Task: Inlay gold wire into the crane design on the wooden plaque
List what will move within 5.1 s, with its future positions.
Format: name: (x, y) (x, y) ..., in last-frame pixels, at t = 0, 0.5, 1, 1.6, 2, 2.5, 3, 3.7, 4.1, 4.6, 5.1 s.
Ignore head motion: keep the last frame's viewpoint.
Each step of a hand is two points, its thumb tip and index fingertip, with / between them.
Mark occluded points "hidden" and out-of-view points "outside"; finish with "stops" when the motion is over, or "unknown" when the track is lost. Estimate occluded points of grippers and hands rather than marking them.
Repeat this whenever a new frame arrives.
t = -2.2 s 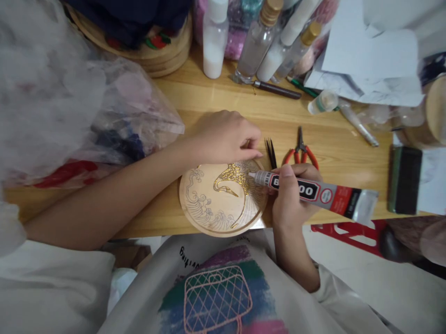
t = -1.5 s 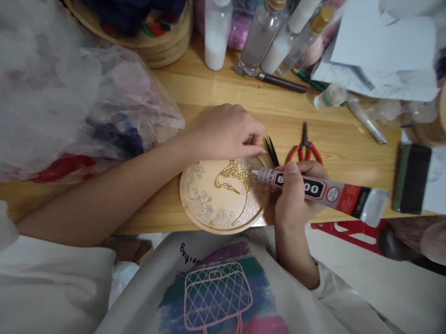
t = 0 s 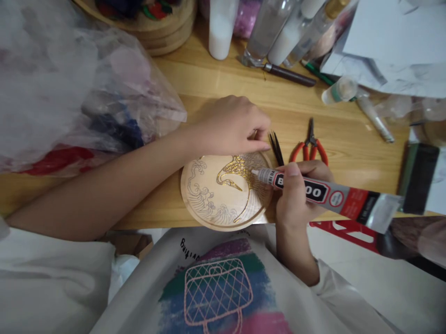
B-7000 glue tube: (325, 194) (329, 193) (330, 193) (336, 196) (341, 196) (361, 211) (340, 216) (311, 207) stops
round wooden plaque with crane design: (226, 186) (226, 186) (226, 186) (226, 186) (226, 186) (230, 190) (258, 188) stops
left hand: (265, 145)/(257, 143) (265, 145)/(257, 144) (266, 145)/(257, 143) (265, 146)/(254, 143) (264, 146)/(255, 144) (250, 149)/(240, 147) (219, 175)/(206, 189) (222, 186)/(230, 181) stops
right hand: (289, 165)/(278, 179) (292, 164)/(283, 178) (295, 163)/(283, 178) (302, 164)/(288, 178) (309, 164)/(297, 176) (326, 180)/(304, 185) (292, 186)/(284, 186) (268, 183)/(264, 183) stops

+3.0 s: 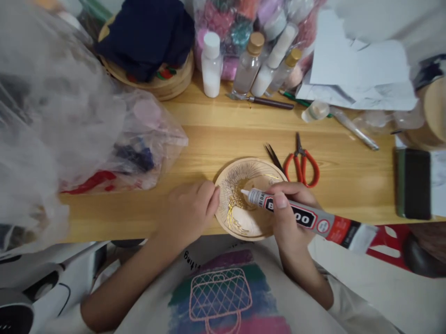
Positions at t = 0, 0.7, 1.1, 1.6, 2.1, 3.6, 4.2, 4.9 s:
B-7000 glue tube: (311, 218) (289, 212) (288, 212) (289, 212) (290, 211) (308, 204) (336, 231) (352, 258)
round wooden plaque with crane design: (251, 199) (249, 195) (250, 196) (251, 195) (250, 196) (251, 198) (258, 204) (258, 204)
left hand: (216, 188)/(207, 201) (219, 198)/(226, 193) (220, 199)/(228, 192) (220, 199)/(229, 192) (218, 198)/(228, 191) (217, 197)/(229, 187) (238, 213)/(248, 184) (259, 228)/(294, 196)
right hand: (273, 195)/(268, 195) (254, 193)/(253, 193) (252, 193)/(250, 193) (250, 194)/(250, 194) (252, 193)/(251, 193) (290, 186)/(279, 197) (357, 220)/(309, 217) (344, 249)/(318, 239)

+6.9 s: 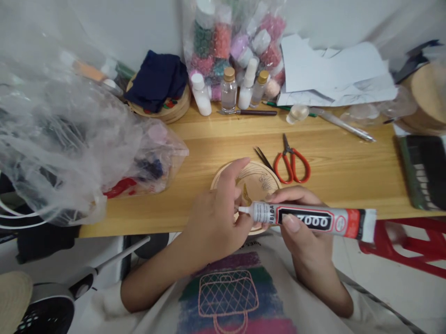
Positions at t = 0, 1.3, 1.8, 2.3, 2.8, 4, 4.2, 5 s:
B-7000 glue tube: (312, 219) (335, 236) (289, 187) (241, 124) (238, 124) stops
round wooden plaque with crane design: (245, 197) (245, 197) (245, 197) (245, 197) (246, 196) (218, 190) stops
black tweezers: (264, 160) (264, 160) (264, 160) (264, 160) (274, 162) (274, 189) (280, 185) (272, 182)
left hand: (241, 207)/(248, 162) (240, 204)/(253, 163) (248, 186)/(263, 160) (217, 132)/(222, 127) (206, 190)/(211, 172) (232, 158)/(242, 146) (231, 157)/(237, 144) (230, 154)/(230, 150)
right hand: (281, 216)/(272, 202) (266, 228)/(267, 214) (254, 188)/(256, 170) (265, 156)/(268, 158) (270, 160)/(273, 163) (267, 194)/(270, 191) (268, 187)/(268, 187) (255, 185)/(254, 181)

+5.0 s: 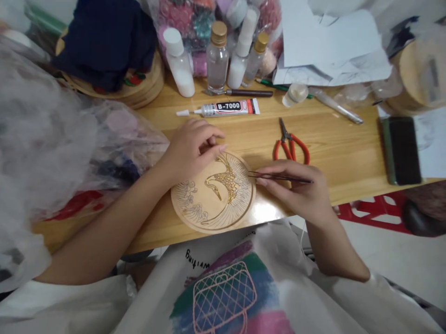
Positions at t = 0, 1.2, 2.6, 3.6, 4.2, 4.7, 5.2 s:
black tweezers: (280, 177) (266, 186) (280, 180) (285, 167) stops
left hand: (224, 146)/(224, 141) (220, 145)/(222, 146) (232, 175)/(235, 160) (235, 210)/(240, 177) (235, 211)/(240, 175) (235, 209)/(240, 176) (235, 206)/(239, 174)
right hand: (258, 181)/(258, 178) (250, 192)/(246, 188) (262, 179)/(253, 174) (267, 168)/(259, 158) stops

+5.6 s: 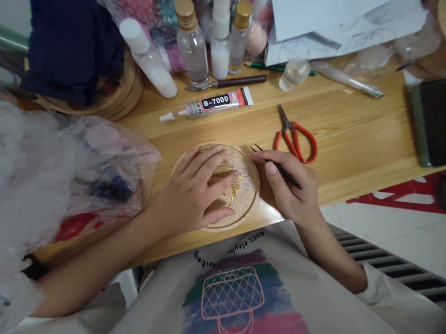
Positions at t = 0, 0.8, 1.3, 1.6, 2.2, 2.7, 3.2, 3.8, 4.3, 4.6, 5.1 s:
left hand: (234, 207)/(237, 177) (233, 207)/(238, 179) (232, 207)/(240, 180) (232, 206)/(239, 178) (233, 208)/(237, 176) (234, 208)/(238, 180) (232, 206)/(235, 175) (233, 206)/(240, 176) (233, 206)/(239, 178) (232, 203)/(232, 172) (227, 193)/(230, 171)

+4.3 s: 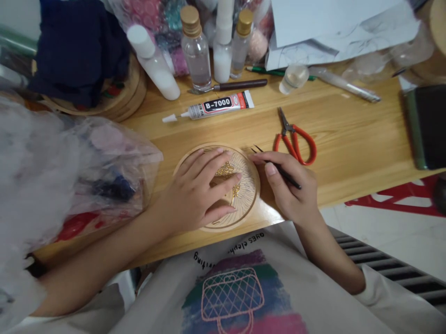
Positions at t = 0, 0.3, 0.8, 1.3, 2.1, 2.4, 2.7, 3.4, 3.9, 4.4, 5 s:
round wooden plaque with crane design: (217, 186) (217, 186) (217, 186) (223, 174) (218, 170) stops
black tweezers: (279, 169) (279, 168) (279, 170) (357, 130) (271, 140) (275, 140) (271, 143) (272, 142) (275, 140) (270, 145) (270, 145)
left hand: (234, 207)/(240, 179) (233, 204)/(233, 173) (228, 194)/(231, 172) (234, 171)/(233, 146) (233, 176)/(236, 163) (235, 178)/(236, 162) (234, 175)/(237, 158) (236, 174)/(235, 158) (215, 158)/(220, 143) (238, 183)/(240, 168) (239, 182)/(239, 166)
right hand: (265, 170)/(255, 159) (267, 169)/(255, 159) (264, 169)/(257, 160) (325, 103)/(301, 132) (253, 151)/(249, 145) (257, 152)/(253, 146) (256, 153)/(248, 150) (255, 151)/(245, 149) (255, 150)/(245, 148) (252, 155)/(244, 154) (253, 156)/(245, 153)

